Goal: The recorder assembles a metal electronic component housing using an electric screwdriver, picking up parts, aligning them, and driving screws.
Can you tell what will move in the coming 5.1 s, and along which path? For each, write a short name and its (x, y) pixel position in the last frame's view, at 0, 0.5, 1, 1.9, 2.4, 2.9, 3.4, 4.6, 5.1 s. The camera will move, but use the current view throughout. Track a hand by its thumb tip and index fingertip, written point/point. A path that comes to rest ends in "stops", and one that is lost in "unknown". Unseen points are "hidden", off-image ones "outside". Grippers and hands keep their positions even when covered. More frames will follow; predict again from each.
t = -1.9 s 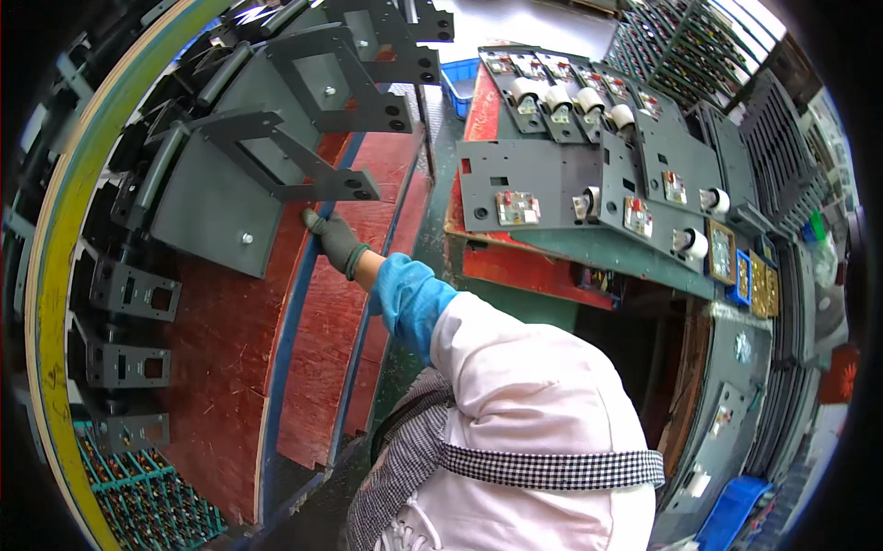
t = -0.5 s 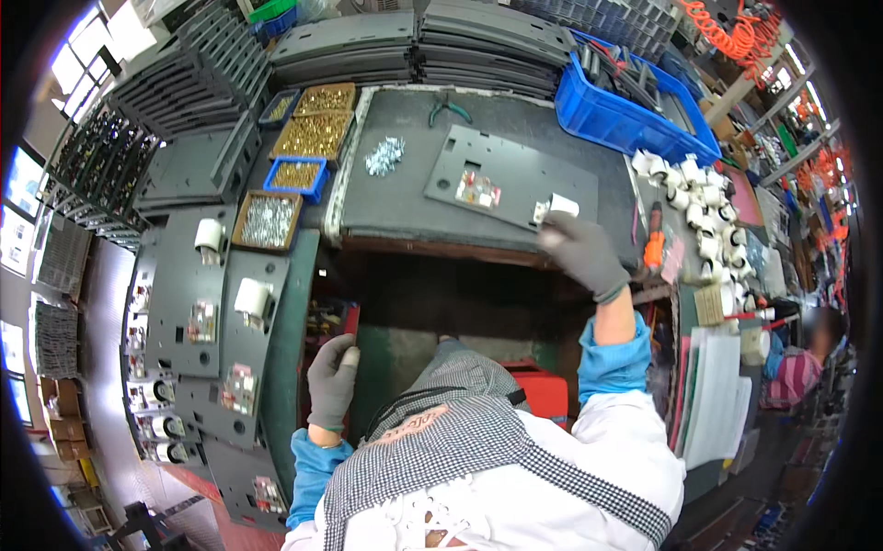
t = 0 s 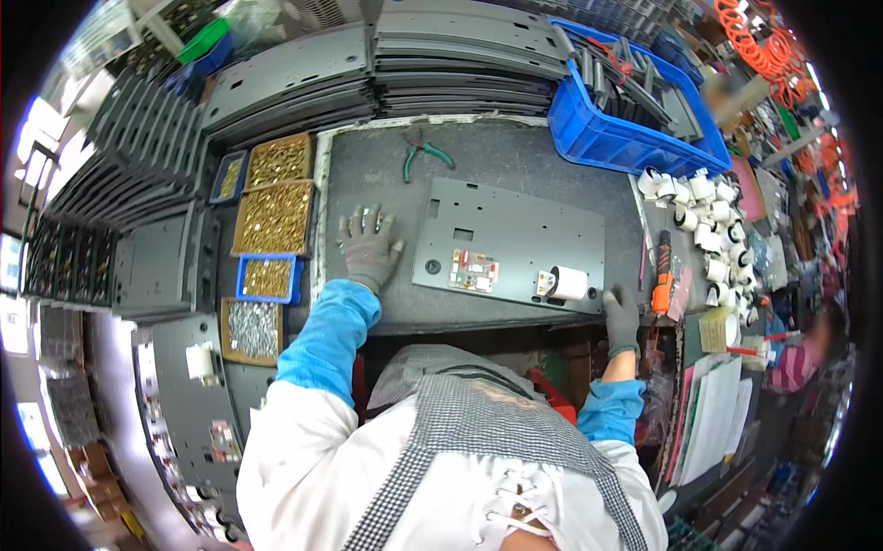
green-handled pliers: (422, 153) (422, 153) (355, 138) stops
left hand: (393, 239)/(388, 218) (413, 166)/(399, 153) (366, 161)/(339, 149) (468, 294)/(455, 285) (432, 401)/(425, 400) (384, 426)/(383, 427) (337, 379)/(335, 374) (325, 389)/(315, 385) (325, 397)/(309, 391)
right hand: (608, 293)/(616, 283) (600, 291)/(609, 289) (597, 269)/(595, 270) (623, 231)/(612, 216) (608, 307)/(593, 291) (487, 400)/(484, 390) (482, 414)/(479, 409) (470, 422)/(470, 418) (471, 428)/(469, 423)

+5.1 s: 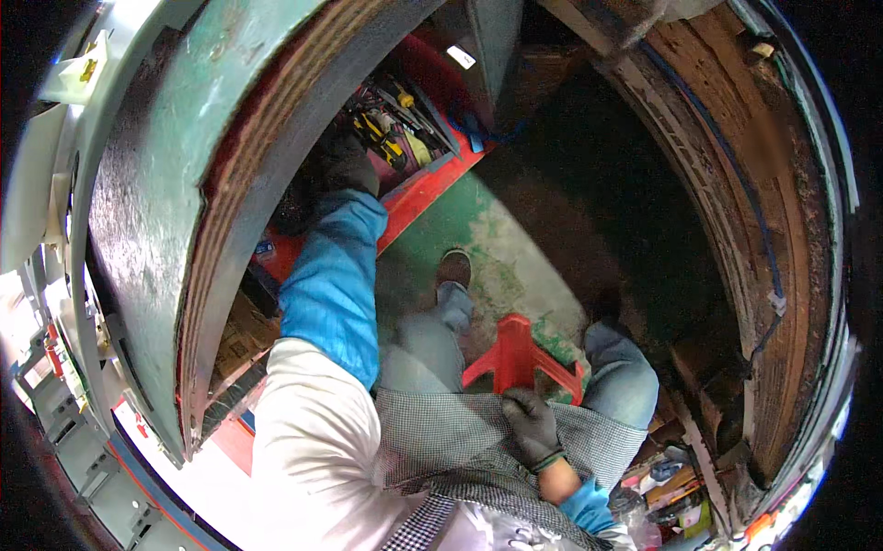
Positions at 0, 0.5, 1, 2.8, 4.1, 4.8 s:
left hand: (361, 162)/(346, 136) (305, 228)/(303, 207) (665, 502)/(675, 472) unknown
right hand: (505, 409)/(507, 396) (500, 402)/(499, 386) (691, 531)/(710, 494) unknown

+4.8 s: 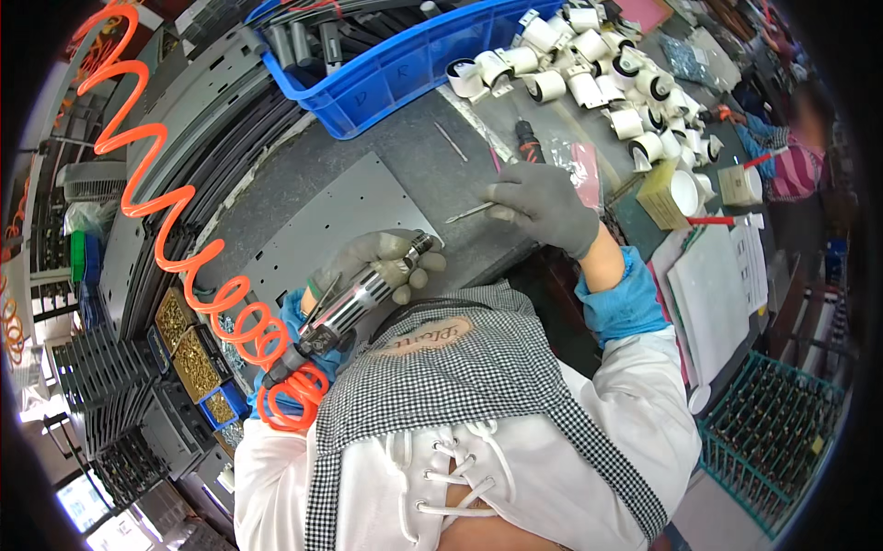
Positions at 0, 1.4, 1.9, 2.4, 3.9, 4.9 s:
pneumatic screwdriver with orange coiled hose: (353, 303) (367, 329) (371, 324) (369, 326) (410, 279) hidden
long screwdriver bit: (483, 208) (608, 199) (558, 224) (536, 236) hidden hidden
left hand: (400, 238)/(429, 253) (419, 262)/(462, 276) (426, 262)/(470, 272) (418, 265)/(464, 278) (404, 222)/(449, 236) (414, 547)/(411, 538)
right hand: (494, 211)/(488, 193) (661, 186)/(637, 170) (601, 208)/(577, 198) (579, 220)/(554, 212) (440, 297)/(415, 230) (196, 325)/(166, 291)

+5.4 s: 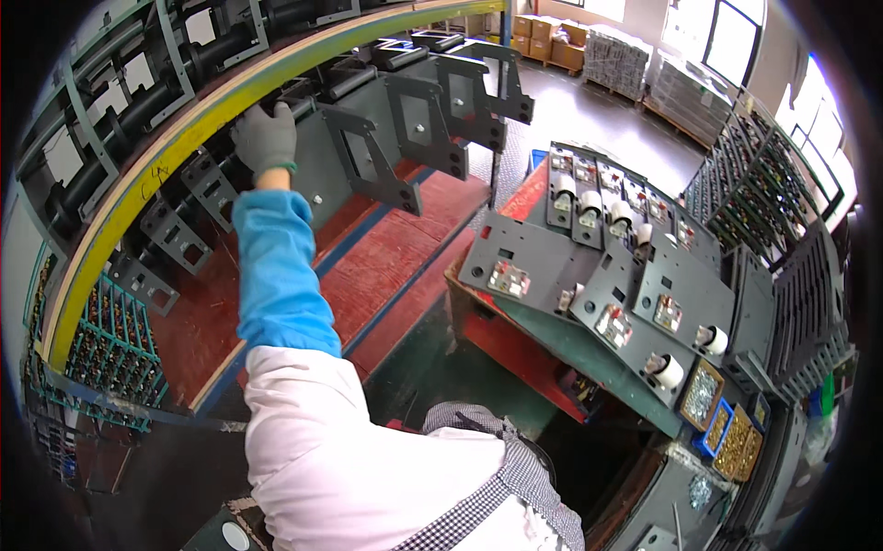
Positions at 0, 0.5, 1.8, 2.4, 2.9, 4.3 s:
pneumatic screwdriver with orange coiled hose: hidden (735, 512) (718, 499) (719, 497) hidden hidden
long screwdriver bit: hidden (700, 457) (666, 444) (657, 444) outside outside
gray metal housing frame: (328, 163) (322, 159) (258, 248) (256, 277) (498, 402) outside
left hand: (278, 107)/(255, 103) (292, 138)/(277, 110) (247, 185)/(226, 167) (218, 246)/(210, 243) (446, 389)/(476, 284) unknown

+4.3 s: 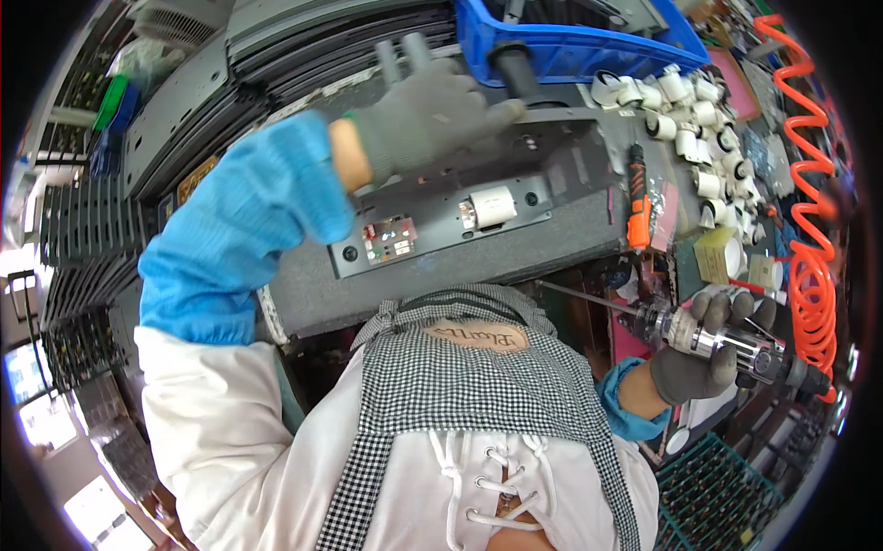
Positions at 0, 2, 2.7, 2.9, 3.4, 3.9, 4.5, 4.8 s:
pneumatic screwdriver with orange coiled hose: (724, 344) (509, 124) (667, 175) (722, 309) (698, 358) (683, 318) (651, 318) (560, 253)
long screwdriver bit: (582, 296) hidden (508, 251) (446, 226) (475, 282) (488, 273) (487, 257) (425, 237)
gray metal housing frame: (476, 149) (439, 171) stops
brass screw: hidden hidden hidden (250, 180) (390, 244) (403, 254) (425, 246) (382, 236)
left hand: (477, 131)/(516, 108) (247, 234)/(243, 222) (184, 209)/(188, 197) (224, 194)/(262, 159) (359, 241)/(394, 241) (384, 248)/(409, 252) (301, 206)/(320, 187) (380, 194)/(353, 157)
right hand: (726, 358)/(769, 301) (495, 187)/(507, 144) (593, 205)/(630, 107) (766, 410)/(832, 266) (752, 420)/(799, 338) (734, 341)/(743, 275) (673, 321)/(708, 262) (522, 226)/(578, 180)

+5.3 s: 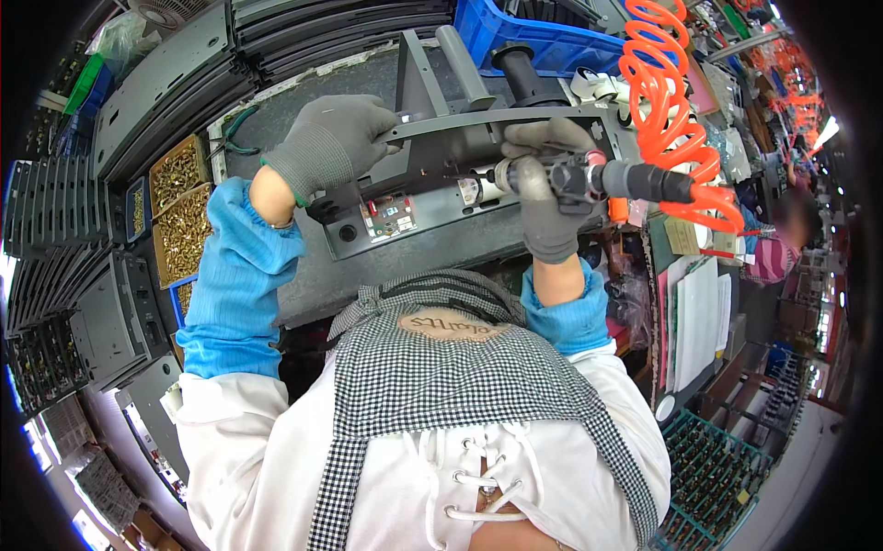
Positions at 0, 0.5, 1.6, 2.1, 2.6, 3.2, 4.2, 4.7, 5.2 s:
pneumatic screwdriver with orange coiled hose: (573, 179) (556, 124) (634, 228) (657, 261) (687, 281) (695, 238) (652, 176) (627, 109) (723, 198)
long screwdriver bit: (466, 174) hidden (444, 247) (489, 246) (558, 245) (613, 187) (576, 156) (573, 163) (570, 172)
gray metal housing frame: (455, 138) (444, 137) (455, 137) (455, 137) (455, 137) (497, 130) (492, 132) (499, 127) (475, 136)
brass screw: hidden hidden (386, 248) (415, 233) (464, 225) (595, 174) hidden hidden hidden
left hand: (391, 146)/(385, 131) (389, 146)/(389, 131) (365, 241)/(385, 240) (399, 224)/(415, 237) (453, 209)/(460, 225) (548, 115)/(533, 92) (522, 121)/(506, 106) (526, 118)/(512, 100) (340, 242)/(364, 213)
right hand: (518, 163)/(544, 123) (497, 114)/(536, 89) (683, 234)/(705, 160) (693, 266)/(719, 211) (717, 283)/(731, 250) (694, 222)/(729, 212) (621, 145)/(656, 132) (584, 101)/(622, 85) (775, 221)/(779, 164)

